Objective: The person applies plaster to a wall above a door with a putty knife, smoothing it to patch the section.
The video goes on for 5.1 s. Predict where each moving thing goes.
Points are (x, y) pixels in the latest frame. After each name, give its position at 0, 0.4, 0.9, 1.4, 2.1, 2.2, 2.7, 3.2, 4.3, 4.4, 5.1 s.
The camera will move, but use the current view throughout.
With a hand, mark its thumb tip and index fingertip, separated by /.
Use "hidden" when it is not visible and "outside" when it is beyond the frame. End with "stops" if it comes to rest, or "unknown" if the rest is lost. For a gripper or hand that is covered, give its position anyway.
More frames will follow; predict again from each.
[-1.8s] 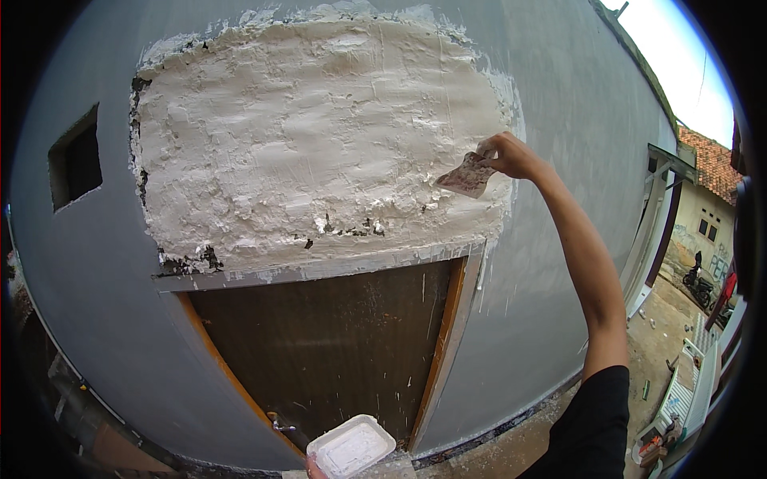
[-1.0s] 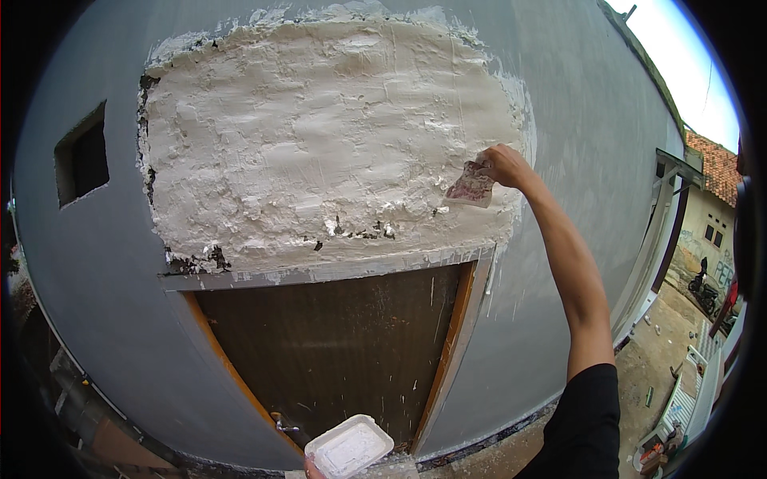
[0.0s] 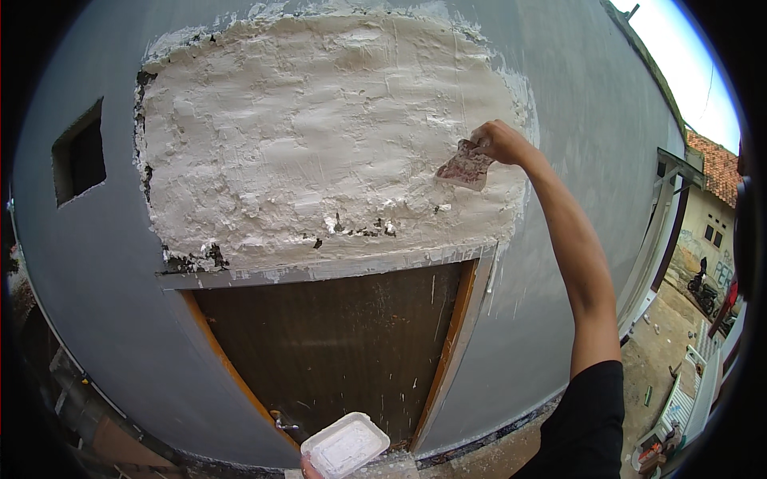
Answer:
red plaster-covered putty knife: (465, 166) (482, 176) (473, 182) (498, 224) (386, 453) (382, 468) (394, 470) (454, 385) (514, 173) (512, 188) (507, 134)
white rectangular plastic tray: (345, 445) (348, 445) (352, 447) (359, 447) (363, 461) (363, 463) (368, 474) (364, 474) (347, 455) stops
left hand: (306, 450)/(321, 442) (310, 446)/(325, 438) (312, 442)/(328, 433) (323, 441)/(339, 431) (319, 460)/(336, 449) (316, 460)/(333, 449) (320, 466)/(337, 457) (318, 472)/(334, 465) (316, 442)/(333, 437) stops
right hand: (480, 149)/(474, 142) (493, 163)/(491, 157) (486, 167)/(484, 160) (530, 239)/(521, 235) (413, 455)/(405, 452) (402, 471)/(400, 465) (413, 478)/(416, 471) (478, 388)/(477, 379) (532, 170)/(533, 163) (529, 183)/(530, 177) (529, 133)/(526, 119)

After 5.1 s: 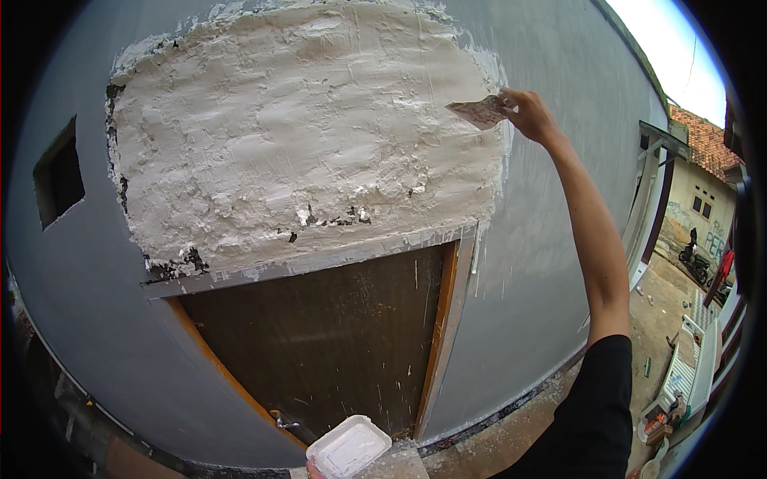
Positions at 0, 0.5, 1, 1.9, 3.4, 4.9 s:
red plaster-covered putty knife: (481, 111) (409, 197) (323, 188) (304, 190) (374, 163) outside
white rectangular plastic tray: (349, 448) (353, 449) (346, 448) (341, 448) hidden (367, 475)
left hand: (315, 438)/(329, 429) (314, 459)/(326, 448) (308, 461)/(320, 448) (305, 461)/(317, 448) unknown
right hand: (503, 109)/(500, 95) (435, 183)/(431, 173) (333, 169)/(325, 160) (311, 170)/(301, 163) (385, 142)/(377, 135) outside

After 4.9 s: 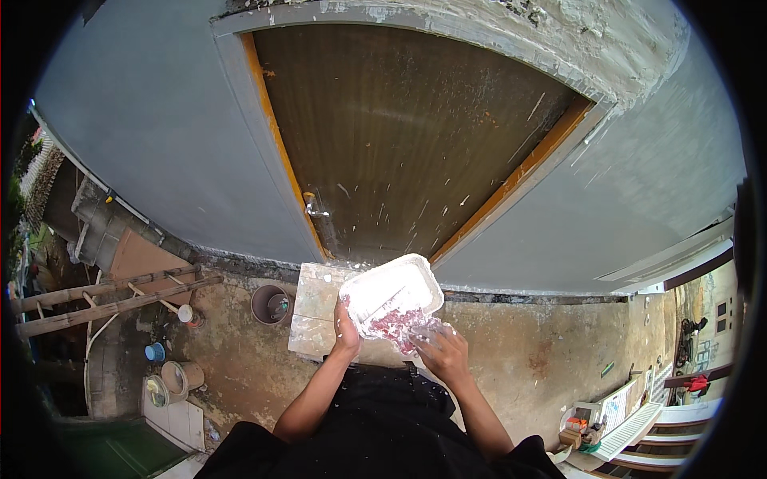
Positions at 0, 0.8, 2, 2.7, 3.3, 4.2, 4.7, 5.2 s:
red plaster-covered putty knife: (395, 327) (353, 326) (335, 301) (340, 319) (346, 330) (315, 338) (338, 324) (317, 443)
white rectangular plastic tray: (391, 296) (337, 326) (344, 331) (345, 328) (342, 327) (321, 320) (326, 343) (327, 410)
left hand: (343, 298)/(358, 287) (295, 328)/(308, 321) (314, 327)/(319, 320) (315, 325)/(322, 320) (312, 328)/(315, 319) (295, 322)/(303, 311) (289, 339)/(304, 331) (304, 398)/(319, 398)
right hand: (423, 348)/(412, 339) (425, 338)/(431, 336) (423, 341)/(436, 338) (428, 344)/(442, 339) (427, 338)/(435, 334) (415, 334)/(432, 332) (427, 329)/(447, 325) (350, 446)/(353, 444)

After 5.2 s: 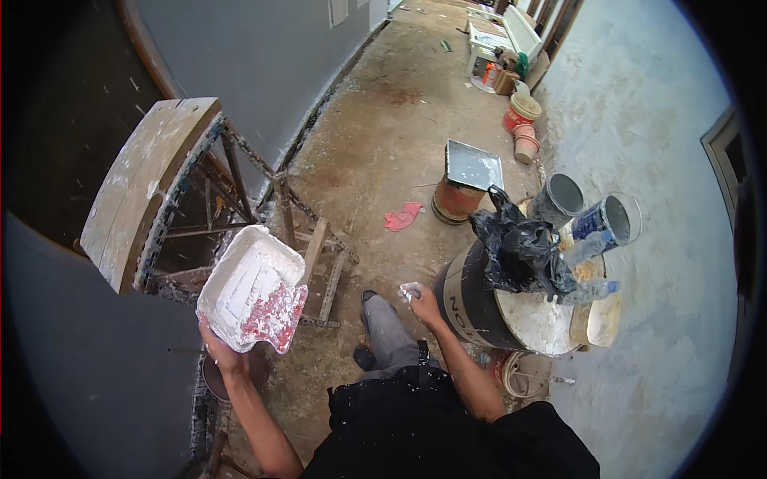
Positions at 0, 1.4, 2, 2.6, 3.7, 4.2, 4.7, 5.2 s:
red plaster-covered putty knife: (274, 316) (551, 340) (581, 361) stops
white rectangular plastic tray: (251, 287) (523, 325) (527, 327) (531, 328) (547, 336) (544, 344) stops
cream plastic container of plaster powder: (598, 316) (598, 316) (595, 318) (596, 321) (628, 337) stops
left hand: (199, 315)/(215, 290) (511, 305)/(508, 306) (514, 306)/(511, 302) (511, 311)/(510, 304) (538, 323)/(536, 319) (542, 325)/(539, 320) stops
right hand: (401, 292)/(398, 287) (571, 364)/(566, 360) (573, 340)/(562, 339) (579, 349)/(570, 344) (598, 364)/(629, 347) (596, 368)/(627, 344) stops

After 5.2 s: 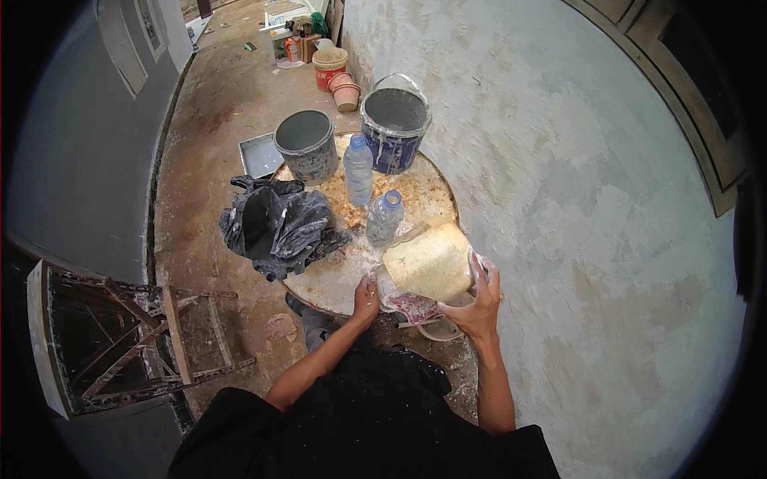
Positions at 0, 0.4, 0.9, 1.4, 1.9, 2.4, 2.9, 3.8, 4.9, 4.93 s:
cream plastic container of plaster powder: (429, 262) (430, 262) (429, 264) (429, 266) (430, 270) (431, 270) (433, 270) (435, 271) (432, 279) (433, 278)
right hand: (441, 305)/(471, 255) (442, 302)/(473, 256) (441, 304)/(471, 258) (439, 308)/(470, 262) (441, 308)/(474, 264) (442, 308)/(474, 264) (444, 310)/(475, 266) (447, 310)/(479, 267) (448, 317)/(477, 274) (449, 317)/(478, 274)

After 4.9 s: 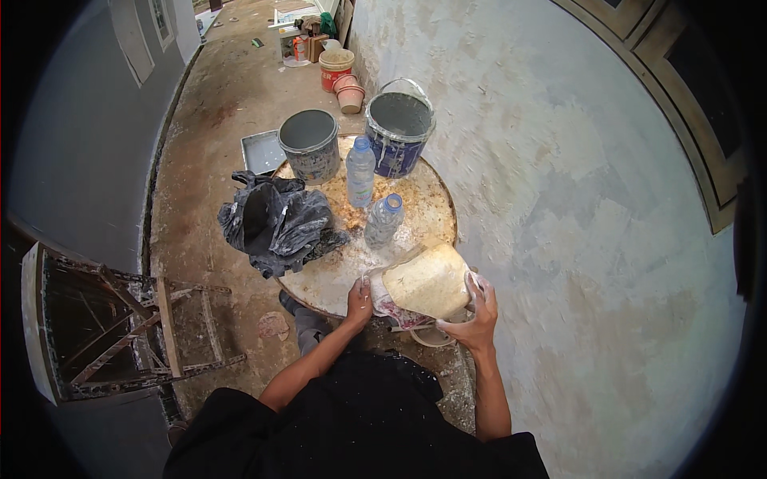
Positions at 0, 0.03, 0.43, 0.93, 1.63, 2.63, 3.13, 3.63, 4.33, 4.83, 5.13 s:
white rectangular plastic tray: (385, 298) (385, 298) (385, 294) (388, 292) (389, 290) (357, 287) stops
cream plastic container of plaster powder: (427, 280) (428, 280) (431, 274) (433, 272) (435, 268) (440, 221) (437, 227) (433, 222) stops
uncapped clear plastic water bottle: (383, 220) (383, 220) (383, 220) (383, 220) (383, 220) (383, 220) (383, 220) (383, 220) (411, 242) (413, 315) (407, 320)
left hand: (365, 282)/(369, 279) (366, 283)/(370, 279) (366, 278)/(369, 276) (365, 278)/(368, 277) (366, 278)/(367, 274) (318, 285)/(317, 278) stops
right hand: (441, 319)/(471, 277) (441, 319)/(472, 277) (443, 316)/(473, 275) (446, 311)/(474, 272) (443, 307)/(474, 267) (462, 254)/(458, 247) (443, 263)/(443, 259) (374, 236)/(414, 214) (396, 246)/(416, 223) (415, 330)/(416, 296) (414, 337)/(412, 302)

